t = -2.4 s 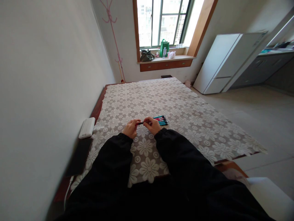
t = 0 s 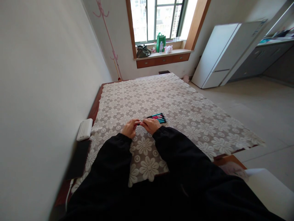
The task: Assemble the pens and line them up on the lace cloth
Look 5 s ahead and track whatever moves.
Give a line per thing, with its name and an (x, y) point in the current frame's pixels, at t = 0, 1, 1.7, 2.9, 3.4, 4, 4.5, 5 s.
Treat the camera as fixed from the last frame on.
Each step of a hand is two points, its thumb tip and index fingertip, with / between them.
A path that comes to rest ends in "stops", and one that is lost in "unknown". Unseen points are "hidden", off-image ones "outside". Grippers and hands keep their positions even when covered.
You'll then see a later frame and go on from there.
red pen with black grip: (139, 123) (138, 122) (138, 122) (159, 122) (157, 125) stops
left hand: (135, 126)/(139, 121) (136, 123)/(138, 122) (137, 123)/(138, 123) (141, 126)/(142, 126) stops
right hand: (140, 124)/(143, 125) (142, 122)/(141, 122) (142, 122)/(146, 127) (157, 123)/(155, 122) (155, 125)/(152, 126) (158, 125)/(158, 125) (164, 123)/(164, 123) (167, 121)/(164, 121)

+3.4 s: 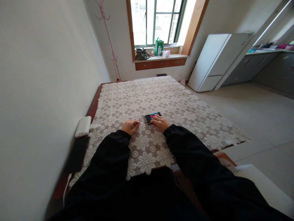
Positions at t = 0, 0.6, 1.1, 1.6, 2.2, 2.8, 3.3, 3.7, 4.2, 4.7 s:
right hand: (153, 123)/(150, 124) (156, 124)/(155, 123) (161, 121)/(161, 121) (164, 119)/(162, 120) (162, 120)/(162, 120) (159, 123)/(159, 123) (161, 123)/(159, 123) (159, 122)/(159, 122) (158, 122)/(158, 120) (155, 123)/(153, 114)

